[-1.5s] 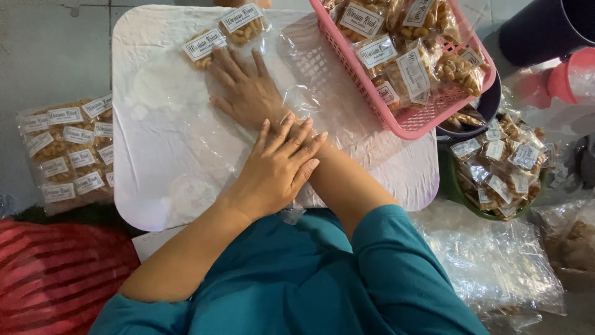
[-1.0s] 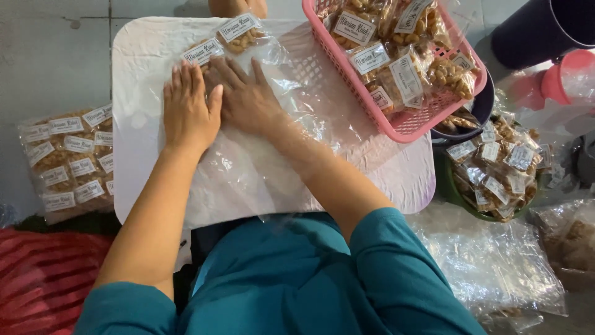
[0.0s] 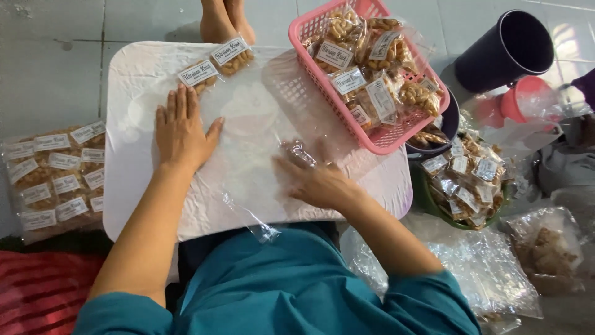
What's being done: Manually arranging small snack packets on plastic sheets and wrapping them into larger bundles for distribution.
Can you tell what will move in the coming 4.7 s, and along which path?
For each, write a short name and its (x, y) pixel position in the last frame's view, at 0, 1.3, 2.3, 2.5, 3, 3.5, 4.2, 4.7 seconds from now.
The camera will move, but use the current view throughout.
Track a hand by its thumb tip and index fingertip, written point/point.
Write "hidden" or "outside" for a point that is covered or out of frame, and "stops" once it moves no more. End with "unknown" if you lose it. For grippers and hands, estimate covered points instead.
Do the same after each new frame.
labeled snack packet: (380, 100) (395, 103) (300, 164) (300, 165) (302, 164) (297, 171) (300, 173) (302, 165)
left hand: (221, 120)/(191, 90) (274, 144)/(258, 110) (301, 172)/(291, 163) (304, 176)/(296, 163) (298, 171)/(295, 167) (287, 165)/(290, 168) (287, 178)/(290, 176) (291, 176)/(285, 161)
right hand: (282, 194)/(279, 161) (410, 100)/(417, 93) (300, 182)/(310, 149) (299, 175)/(311, 156) (304, 167)/(312, 156) (309, 163)/(308, 157) (307, 180)/(314, 171) (310, 176)/(319, 141)

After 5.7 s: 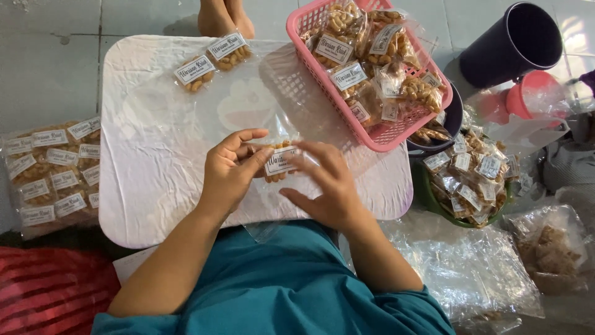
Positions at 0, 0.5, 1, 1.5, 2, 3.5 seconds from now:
labeled snack packet: (280, 161) (315, 157) (309, 195) (278, 170) (223, 136) (179, 120)
large clear plastic bag: (242, 132) (242, 132) (239, 125) (231, 128) (228, 129) (228, 133)
left hand: (271, 152)/(266, 133) (284, 172)/(284, 153) (283, 176)/(287, 154) (284, 170)/(286, 149) (287, 167)/(289, 143) (285, 169)/(290, 142)
right hand: (280, 187)/(288, 154) (323, 165)/(314, 165) (314, 203)/(310, 203) (284, 193)/(273, 178) (250, 176)/(244, 163) (208, 160)/(188, 132)

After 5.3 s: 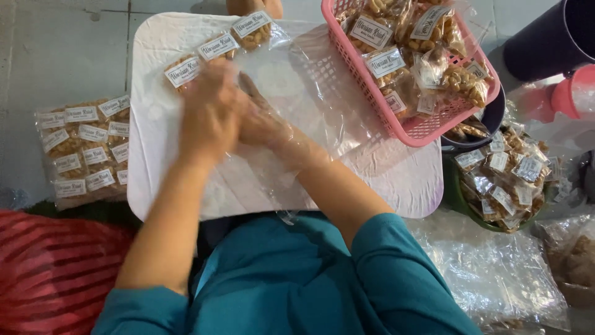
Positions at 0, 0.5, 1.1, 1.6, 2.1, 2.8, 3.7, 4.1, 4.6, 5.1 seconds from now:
labeled snack packet: (184, 73) (185, 70) (193, 71) (196, 87) stops
labeled snack packet: (398, 100) (398, 100) (398, 100) (398, 100) (398, 100) (330, 151) (306, 170) (299, 172) (303, 177) (300, 178)
large clear plastic bag: (260, 123) (260, 125) (265, 125) (271, 130) (282, 144) stops
left hand: (248, 102)/(235, 69) (217, 96)/(202, 72) (223, 99)/(205, 73) (250, 112)/(234, 79) (258, 120)/(243, 88) (336, 165)/(328, 137) (310, 190)/(306, 169) (306, 186)/(299, 167) (308, 186)/(298, 161) (310, 201)/(306, 169)
right hand: (229, 112)/(212, 86) (229, 118)/(222, 91) (219, 109)/(215, 76) (272, 152)/(265, 114) (405, 132)/(417, 128) (363, 142)/(366, 140) (311, 181)/(319, 159) (313, 177)/(314, 163) (305, 189)/(306, 152) (314, 181)/(314, 173)

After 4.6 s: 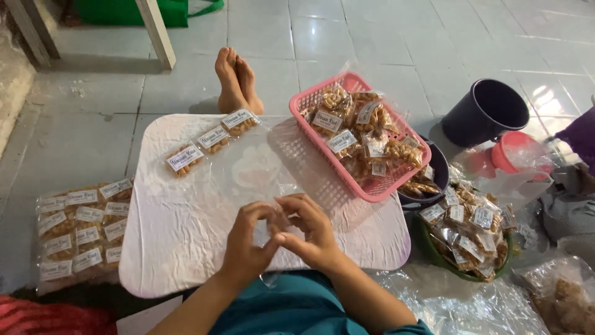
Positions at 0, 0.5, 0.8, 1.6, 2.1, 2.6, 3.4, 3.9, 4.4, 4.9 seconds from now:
left hand: (282, 232)/(272, 210) (286, 247)/(280, 218) (291, 245)/(279, 220) (288, 250)/(286, 241) (291, 239)/(285, 225) (290, 236)/(287, 232) (291, 236)/(288, 230) (291, 227)/(288, 222) (289, 225)/(287, 218) (292, 223)/(289, 217)
right hand: (278, 233)/(278, 202) (288, 227)/(287, 220) (281, 245)/(283, 221) (287, 235)/(284, 224) (285, 242)/(291, 220) (283, 245)/(285, 234) (280, 248)/(281, 235) (278, 254)/(287, 234) (284, 247)/(293, 238) (286, 247)/(289, 230)

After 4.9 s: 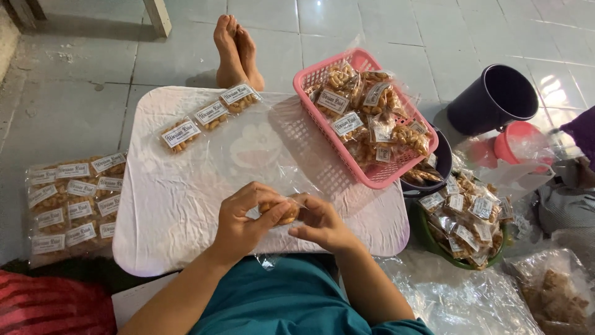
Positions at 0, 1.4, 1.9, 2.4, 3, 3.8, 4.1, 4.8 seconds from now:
labeled snack packet: (279, 210) (287, 183) (285, 185) (285, 188) (287, 192) (287, 196) stops
left hand: (291, 209)/(288, 202) (286, 199)/(276, 180) (291, 203)/(281, 181) (287, 192)/(280, 174) (286, 189)/(282, 179) (286, 191)/(283, 179) (286, 189)/(287, 184) (291, 204)/(284, 182)
right hand: (284, 232)/(288, 215) (296, 182)/(295, 171) (298, 182)/(296, 174) (290, 187)/(292, 172) (292, 194)/(294, 171) (287, 202)/(294, 171) (284, 206)/(291, 176) (303, 183)/(289, 176)

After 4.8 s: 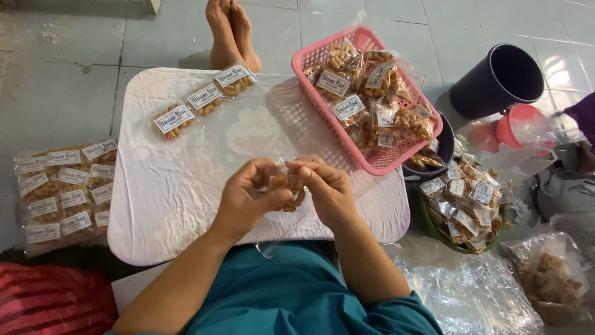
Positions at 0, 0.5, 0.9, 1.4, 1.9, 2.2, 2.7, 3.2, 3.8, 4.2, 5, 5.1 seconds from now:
labeled snack packet: (286, 189) (287, 188) (291, 189) (292, 189) (292, 188) (291, 189) (287, 190) (277, 194) (273, 194) (287, 170) (283, 165) (281, 166)
left hand: (290, 193)/(282, 171) (294, 206)/(292, 189) (293, 216)/(292, 201) (293, 214)/(291, 200) (295, 207)/(292, 206) (298, 204)/(293, 202) (288, 185)/(289, 187) (275, 169)/(285, 180) (265, 170)/(273, 181) (259, 162)/(269, 169) (275, 170)/(272, 163) (278, 175)/(271, 165)
right hand: (302, 172)/(288, 164) (301, 174)/(292, 152) (290, 166)/(286, 156) (291, 165)/(287, 154) (289, 169)/(284, 158) (286, 166)/(281, 156) (284, 162)/(279, 153) (274, 181)/(268, 169) (264, 227)/(268, 177) (296, 178)/(296, 156) (297, 164)/(293, 158) (296, 165)/(293, 158)

